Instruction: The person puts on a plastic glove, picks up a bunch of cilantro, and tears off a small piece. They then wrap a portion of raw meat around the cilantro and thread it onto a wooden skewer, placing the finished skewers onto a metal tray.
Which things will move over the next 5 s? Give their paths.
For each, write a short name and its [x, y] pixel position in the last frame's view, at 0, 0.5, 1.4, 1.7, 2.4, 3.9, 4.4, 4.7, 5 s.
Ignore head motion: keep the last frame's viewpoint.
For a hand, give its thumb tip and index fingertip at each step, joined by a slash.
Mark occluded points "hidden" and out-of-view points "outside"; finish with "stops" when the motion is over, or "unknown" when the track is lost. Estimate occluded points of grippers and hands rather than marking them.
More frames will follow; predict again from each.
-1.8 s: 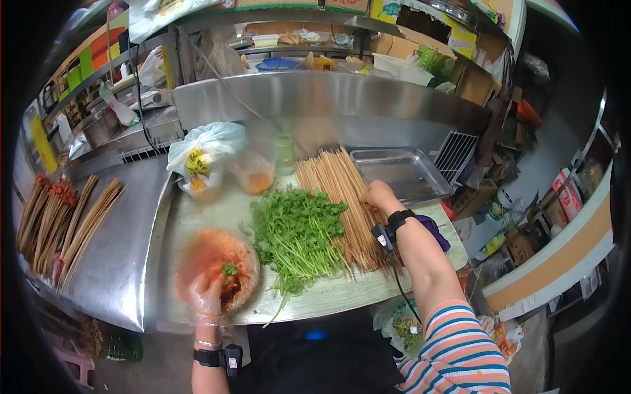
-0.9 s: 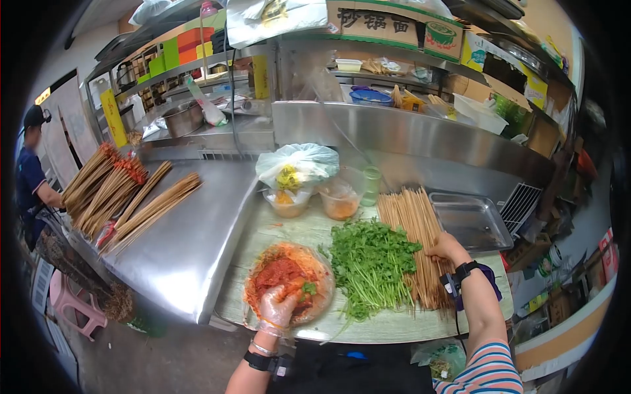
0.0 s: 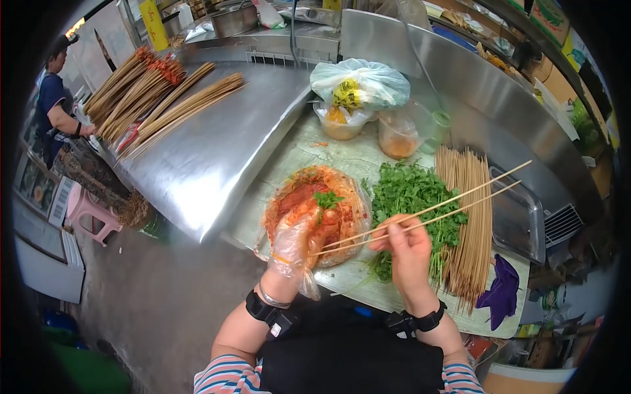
pair of wooden skewers: [424, 214] [434, 229] [438, 210] [443, 210] [435, 238] [398, 314] [381, 312] [397, 305] [391, 305]
meat roll with cilantro: [323, 205] [326, 234] [331, 232] [332, 233] [321, 219] [310, 206] [315, 209] stops
left hand: [313, 213]/[316, 197] [319, 231]/[325, 222] [326, 237]/[329, 216] [324, 228]/[332, 217] [312, 216]/[318, 205] [307, 212]/[305, 195] [309, 212]/[311, 199] stops
right hand: [393, 226]/[389, 220] [399, 218]/[384, 217] [403, 202]/[386, 216] [403, 200]/[388, 214] [406, 220]/[384, 231] [334, 247]/[337, 221] [338, 256]/[332, 230] [353, 268]/[349, 253] [358, 268]/[352, 256]

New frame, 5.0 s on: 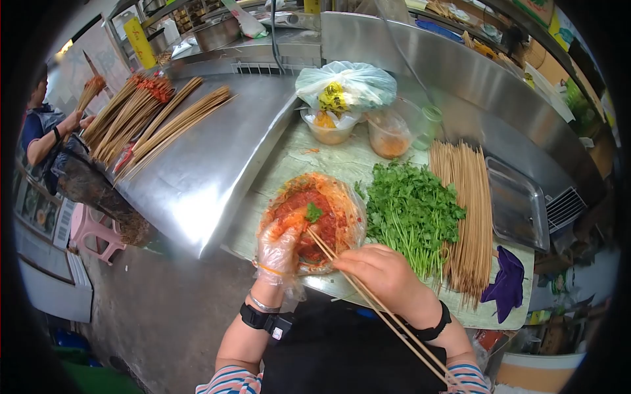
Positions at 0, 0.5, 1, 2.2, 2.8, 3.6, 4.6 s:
pair of wooden skewers: [385, 310] [383, 301] [388, 274] [522, 238] stops
meat roll with cilantro: [309, 218] [310, 215] [287, 217] [520, 199] stops
cilantro sprig: hidden hidden hidden [436, 213] [457, 191] [464, 219] [440, 208]
left hand: [298, 223]/[298, 210] [301, 221]/[292, 200] [301, 222]/[283, 198] [303, 229]/[291, 207] [302, 230]/[296, 211] [300, 230]/[294, 212] [306, 231]/[304, 215]
right hand: [351, 275]/[342, 264] [343, 270]/[339, 257] [371, 271]/[366, 259] [434, 215]/[441, 214] [464, 192]/[460, 192] [465, 205]/[464, 199] [456, 201]/[451, 194]

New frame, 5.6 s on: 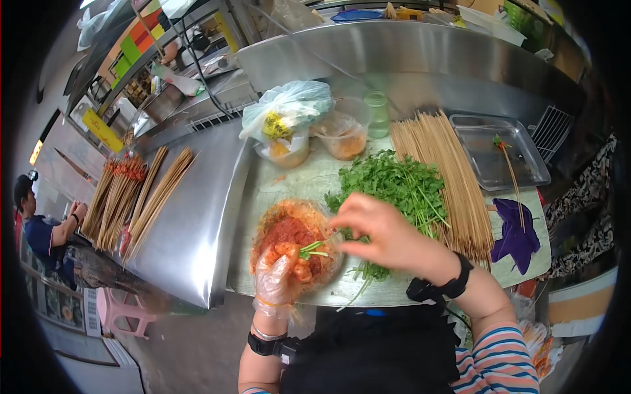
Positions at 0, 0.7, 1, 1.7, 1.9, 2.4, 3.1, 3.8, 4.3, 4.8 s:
cilantro sprig: [312, 250] [325, 252] [333, 251] [334, 258] [333, 261] [349, 259] [354, 262] [357, 262] [334, 257] [305, 272]
piece of marinated raw meat: hidden hidden hidden hidden hidden hidden [292, 234] [276, 260] [279, 254] [300, 269]
left hand: [289, 250]/[293, 246] [312, 261]/[310, 250] [262, 258]/[263, 245] [261, 257]/[256, 252] [279, 241]/[270, 240] [294, 226]/[288, 224] [296, 234]/[289, 230] [277, 257]/[283, 240] [282, 254]/[288, 252] [308, 270]/[308, 258]
right hand: [345, 241]/[337, 226] [332, 246]/[328, 237] [349, 240]/[349, 231] [348, 255]/[349, 251] [349, 259]/[351, 255] [365, 256]/[367, 251] [368, 260]/[371, 255] [369, 260]/[370, 254] [356, 256]/[355, 250] [318, 265]/[319, 257]

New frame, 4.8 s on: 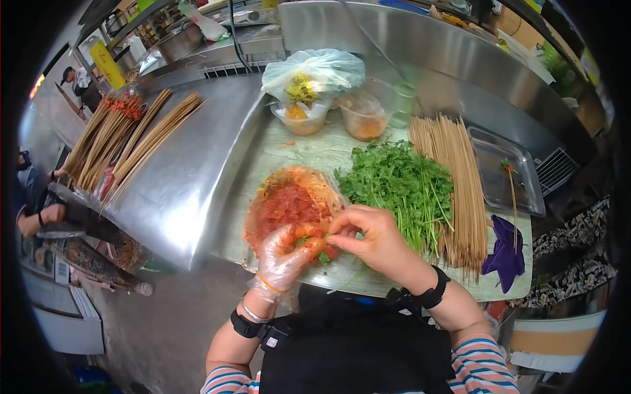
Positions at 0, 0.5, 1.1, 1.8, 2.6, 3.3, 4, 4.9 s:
cilantro sprig: [315, 247] [308, 234] [307, 235] [311, 230] [315, 241] [301, 240] [302, 240] [288, 235]
piece of marinated raw meat: [309, 242] [304, 231] [304, 232] [300, 229] [306, 235] [296, 233] [295, 233] [286, 225]
pair of wooden skewers: hidden hidden [479, 176] [403, 230] [418, 199] [408, 205] [396, 202] [414, 262]
left hand: [318, 246]/[319, 232] [300, 231]/[297, 217] [300, 232]/[295, 220] [298, 227]/[299, 217] [305, 240]/[307, 224] [288, 235]/[299, 222] [289, 237]/[298, 224] [278, 219]/[283, 209]
right hand: [333, 242]/[336, 233] [472, 183]/[478, 180] [477, 174]/[479, 180] [359, 240]/[347, 247] [390, 192]/[375, 206] [383, 195]/[368, 206] [371, 190]/[360, 202] [360, 245]/[349, 245]

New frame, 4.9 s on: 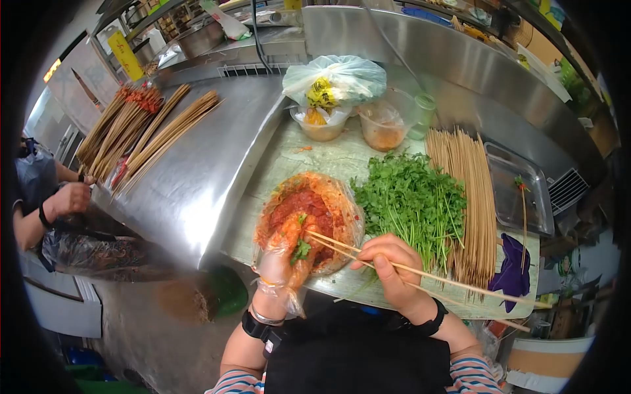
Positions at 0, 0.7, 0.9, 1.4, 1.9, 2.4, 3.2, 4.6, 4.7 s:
cilantro sprig: [301, 241] [304, 238] [300, 235] [497, 150] [512, 180] stops
piece of marinated raw meat: [300, 231] [301, 228] [300, 227] [505, 147] [518, 179] stops
pair of wooden skewers: [424, 280] [408, 318] [408, 330] [532, 218] [525, 224] stops
cilantro sprig: hidden hidden hidden hidden hidden [455, 200] [422, 219] [354, 235] [352, 237]
left hand: [292, 226]/[298, 215] [297, 226]/[299, 212] [304, 227]/[306, 213] [289, 228]/[282, 205] [287, 224]/[285, 208] [296, 229]/[295, 211] [301, 228]/[303, 215] [332, 245]/[334, 236] [336, 248]/[334, 238]
right hand: [373, 259]/[362, 259] [332, 265]/[330, 258] [331, 258]/[326, 247] [535, 221]/[532, 209] [510, 207]/[507, 206] [451, 188]/[451, 187] [431, 207]/[423, 200] [364, 243]/[361, 233] [362, 246]/[360, 236]

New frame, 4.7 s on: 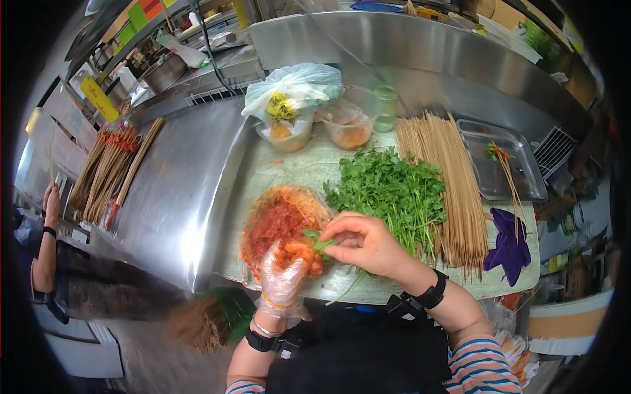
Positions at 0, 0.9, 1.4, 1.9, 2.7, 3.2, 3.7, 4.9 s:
cilantro sprig: [319, 241] [362, 251] [358, 255] [355, 256] [338, 252] [307, 252] [304, 242] [287, 231]
piece of marinated raw meat: hidden hidden [264, 218] [253, 227] [273, 235] [299, 251] [298, 242] [282, 235]
left hand: [308, 254]/[306, 244] [258, 231]/[251, 230] [264, 224]/[259, 222] [248, 218]/[256, 216] [272, 229]/[278, 236] [301, 251]/[308, 239] [299, 246]/[300, 235] [280, 236]/[282, 224]
right hand: [330, 249]/[326, 239] [377, 251]/[377, 244] [373, 254]/[372, 247] [370, 255]/[370, 249] [355, 250]/[355, 244] [316, 250]/[315, 245] [450, 173]/[453, 166] [366, 231]/[362, 229]

